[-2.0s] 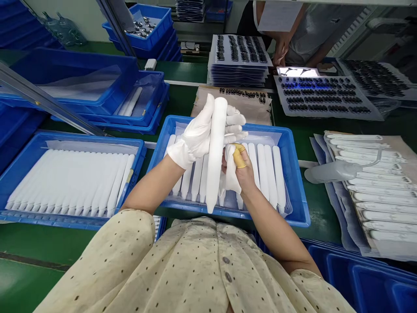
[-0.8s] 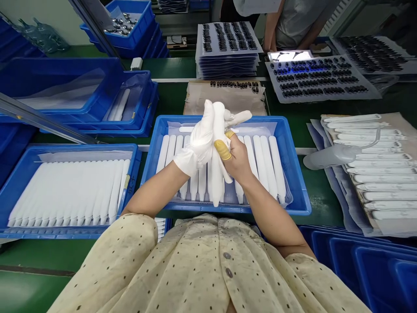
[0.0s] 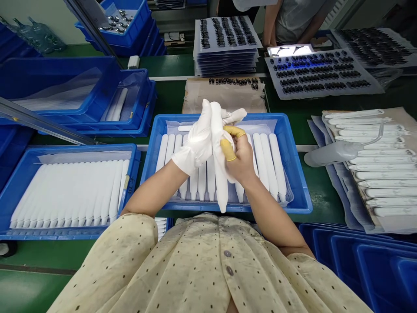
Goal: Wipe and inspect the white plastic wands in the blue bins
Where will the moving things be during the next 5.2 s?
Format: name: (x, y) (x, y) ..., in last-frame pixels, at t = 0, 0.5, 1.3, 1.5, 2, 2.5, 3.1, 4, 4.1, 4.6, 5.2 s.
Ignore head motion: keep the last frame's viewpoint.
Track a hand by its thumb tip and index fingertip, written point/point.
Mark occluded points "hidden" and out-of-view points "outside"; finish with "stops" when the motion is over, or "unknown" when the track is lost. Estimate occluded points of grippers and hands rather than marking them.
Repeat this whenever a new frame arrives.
white plastic wand: (219, 156) (222, 156) (221, 155) (224, 155) (221, 153) (224, 159) (223, 155) (213, 145) (213, 148) (219, 144) (213, 151)
white wiping cloth: (229, 153) (231, 151) (230, 157) (234, 158) (230, 148) (233, 151) (232, 148) (237, 155) (236, 155) (231, 164) (225, 146)
left hand: (210, 95)/(229, 115) (217, 100)/(235, 120) (216, 103)/(234, 109) (217, 101)/(238, 103) (212, 96)/(232, 92) (215, 105)/(240, 103) (216, 103)/(239, 101) (200, 87)/(219, 84) (201, 90)/(217, 86) (230, 129)/(234, 130) (228, 152)/(219, 153)
right hand: (226, 137)/(224, 134) (229, 134)/(225, 142) (225, 138)/(227, 154) (240, 132)/(228, 152) (229, 135)/(232, 136) (231, 137)/(232, 150) (225, 139)/(229, 151) (257, 126)/(227, 141) (254, 126)/(227, 144) (221, 141)/(222, 146) (227, 129)/(227, 127)

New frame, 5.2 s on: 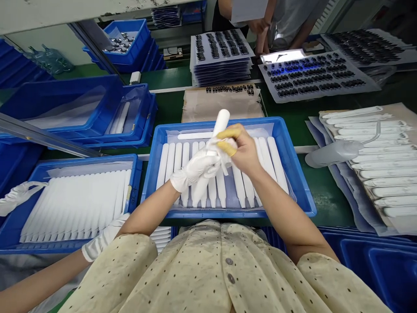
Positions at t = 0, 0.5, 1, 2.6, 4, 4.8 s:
white plastic wand: (210, 157) (209, 160) (209, 167) (210, 154) (208, 171) (213, 160)
white wiping cloth: (222, 152) (218, 149) (215, 162) (237, 150) (223, 158) (239, 141)
left hand: (224, 159)/(216, 159) (222, 162)/(213, 161) (221, 168)/(218, 163) (218, 159)/(209, 163) (218, 165)/(215, 163) (222, 168)/(211, 172)
right hand: (221, 137)/(223, 134) (216, 141)/(214, 138) (221, 142)/(218, 139) (237, 136)/(227, 135) (219, 145)/(218, 144) (248, 127)/(246, 126)

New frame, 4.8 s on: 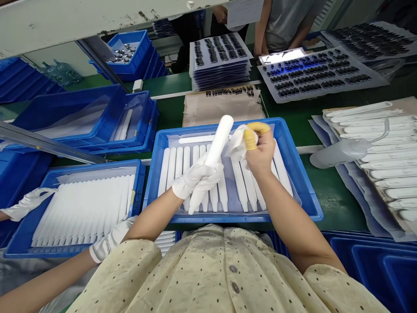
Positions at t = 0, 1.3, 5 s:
white plastic wand: (211, 164) (203, 157) (211, 174)
white wiping cloth: (237, 143) (238, 148) (229, 149)
left hand: (220, 172)/(209, 176) (186, 140)/(219, 155) (214, 151)/(219, 164)
right hand: (246, 130)/(244, 128) (247, 128)/(244, 129) (221, 147)/(218, 144)

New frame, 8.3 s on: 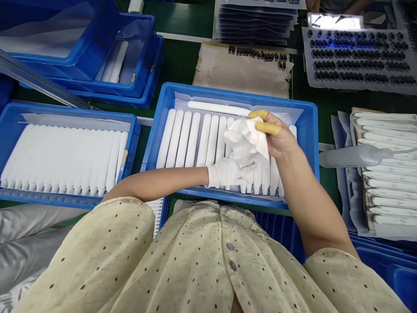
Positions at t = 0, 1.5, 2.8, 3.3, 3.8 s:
white wiping cloth: (246, 142) (234, 140) (229, 146) (252, 106) (289, 120)
white plastic wand: (221, 150) (221, 150) hidden (233, 144) (248, 140)
right hand: (248, 125)/(246, 118) (229, 123)/(227, 119) (221, 144)/(221, 146) (242, 101)/(262, 84) (326, 69)/(285, 101)

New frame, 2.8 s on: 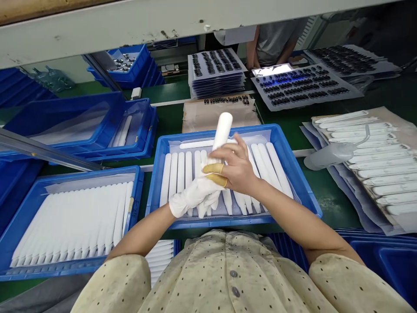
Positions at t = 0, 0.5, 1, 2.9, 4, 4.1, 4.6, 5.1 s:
white wiping cloth: (212, 174) (221, 141) (252, 144) (234, 144) (215, 170) (213, 169) (227, 164) (203, 171)
white plastic wand: hidden (218, 171) (228, 165) (223, 175) (212, 176) (212, 178) (216, 180) (216, 180)
right hand: (204, 174)/(205, 175) (212, 140)/(224, 126) (258, 110)/(243, 132) (230, 131)/(234, 139) (212, 169)/(213, 160) (215, 174)/(213, 161) (231, 163)/(227, 148) (206, 178)/(202, 180)

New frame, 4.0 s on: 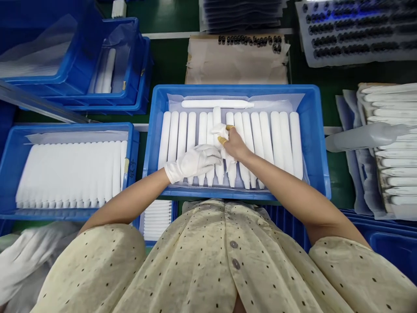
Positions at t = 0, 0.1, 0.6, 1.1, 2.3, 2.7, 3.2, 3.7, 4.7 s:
white wiping cloth: (222, 139) (220, 139) (239, 135) (208, 140) (213, 166) (208, 131) (204, 129) (205, 118) (235, 124)
left hand: (214, 167)/(221, 168) (214, 169)/(220, 165) (208, 176)/(211, 176) (205, 199)/(212, 184) (205, 190)/(211, 190) (205, 188)/(209, 190) (205, 186)/(209, 189) (201, 166)/(205, 168) unknown
right hand: (218, 138)/(221, 127) (221, 145)/(221, 128) (245, 134)/(243, 114) (211, 147)/(206, 149) (210, 157)/(206, 156) (212, 128)/(204, 125) (208, 129)/(198, 129) (209, 105)/(204, 103) (232, 112)/(225, 119)

